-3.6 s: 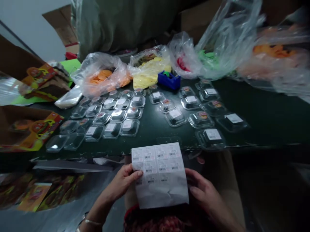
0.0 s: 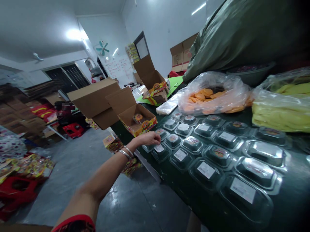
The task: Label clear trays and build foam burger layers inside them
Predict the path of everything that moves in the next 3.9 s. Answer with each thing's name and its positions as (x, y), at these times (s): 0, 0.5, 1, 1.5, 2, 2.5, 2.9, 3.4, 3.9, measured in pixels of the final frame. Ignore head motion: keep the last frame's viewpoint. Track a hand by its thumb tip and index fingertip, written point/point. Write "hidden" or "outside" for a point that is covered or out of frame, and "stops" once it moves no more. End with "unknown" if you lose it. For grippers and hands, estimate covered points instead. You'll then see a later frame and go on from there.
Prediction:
left hand: (158, 144)/(158, 146) (159, 146)/(159, 142) (168, 150)/(170, 147) unknown

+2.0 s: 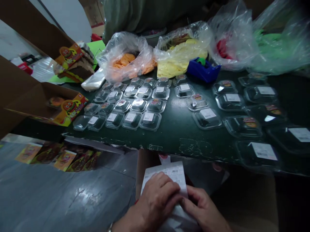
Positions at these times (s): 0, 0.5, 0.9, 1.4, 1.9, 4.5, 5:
white barcode label sheet: (167, 190) (171, 200) (176, 204) (168, 198) (166, 193) hidden hidden
small white barcode label: hidden hidden hidden hidden (156, 165) (82, 125) (81, 122)
left hand: (178, 194)/(178, 194) (173, 181)/(172, 184) (175, 185)/(176, 190) (174, 188)/(172, 185) (158, 169)/(161, 173) (77, 123)/(78, 123) (78, 121)/(79, 121)
right hand: (178, 198)/(169, 196) (174, 195)/(167, 202) (174, 191)/(168, 200) (172, 197)/(165, 204) (172, 190)/(164, 192) unknown

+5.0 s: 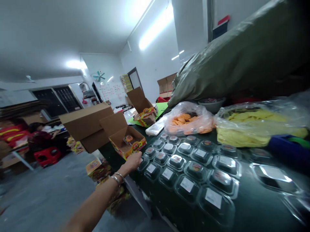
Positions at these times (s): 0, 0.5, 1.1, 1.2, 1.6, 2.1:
left hand: (140, 158)/(140, 159) outside outside outside outside outside

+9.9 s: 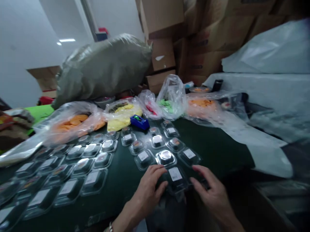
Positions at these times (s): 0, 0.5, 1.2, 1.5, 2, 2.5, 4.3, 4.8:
clear clamshell tray: (141, 155) (141, 155) (141, 155) (141, 155) (141, 155) (141, 155) (143, 147) (147, 153)
clear clamshell tray: (171, 169) (173, 170) (158, 162) (170, 166) (177, 161) (183, 163) stops
clear clamshell tray: (183, 151) (183, 151) (188, 151) (212, 148) (214, 147) stops
clear clamshell tray: (170, 130) (170, 130) (170, 130) (170, 130) (170, 131) (171, 129) (181, 137) (181, 137)
left hand: (165, 185)/(169, 175) (177, 194)/(183, 171) (166, 162)/(156, 152) (158, 186)/(148, 166) (179, 171)/(180, 155) (157, 148)/(165, 141) (122, 131)/(121, 130) (127, 154)/(128, 149)
right hand: (196, 181)/(196, 170) (191, 198)/(182, 176) (200, 159)/(197, 151) (228, 149)/(220, 148) (181, 142)/(173, 135) (174, 138)/(173, 133) (142, 150)/(143, 142) (150, 150)/(153, 142)

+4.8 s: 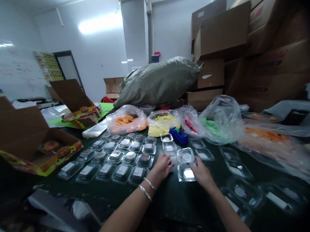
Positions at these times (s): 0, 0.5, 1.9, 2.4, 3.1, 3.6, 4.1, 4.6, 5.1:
clear clamshell tray: (78, 163) (78, 163) (78, 163) (78, 163) (78, 163) (78, 163) (79, 164) (71, 164) (96, 175)
clear clamshell tray: (94, 166) (94, 166) (94, 166) (94, 166) (95, 168) (86, 178) (90, 178) (92, 177) hidden
clear clamshell tray: (110, 165) (110, 165) (110, 165) (111, 167) (109, 176) (106, 182) hidden hidden hidden
clear clamshell tray: (126, 166) (126, 166) (129, 179) (128, 177) (133, 171) hidden hidden hidden hidden
clear clamshell tray: (141, 168) (148, 160) (164, 177) (164, 177) hidden hidden hidden hidden hidden
small white barcode label: (86, 170) (86, 170) (86, 170) (86, 170) (89, 174) (88, 178) (86, 182) (87, 182) hidden
small white barcode label: (68, 166) (68, 166) (68, 166) (68, 166) (68, 166) (68, 166) (69, 171) (63, 171) (88, 183)
left hand: (170, 158)/(170, 154) (152, 165)/(152, 155) (126, 169)/(131, 163) (111, 177)/(114, 164) (92, 179)/(91, 167) (82, 166)/(89, 172) (74, 173)/(76, 163) (54, 164)/(57, 168) (104, 146)/(104, 142)
right hand: (194, 163)/(195, 156) (155, 163)/(151, 160) (129, 189)/(128, 171) (128, 186)/(124, 176) (112, 184)/(110, 173) (95, 180)/(80, 168) (88, 183)/(88, 175) (72, 175)/(72, 168) (103, 153)/(102, 149)

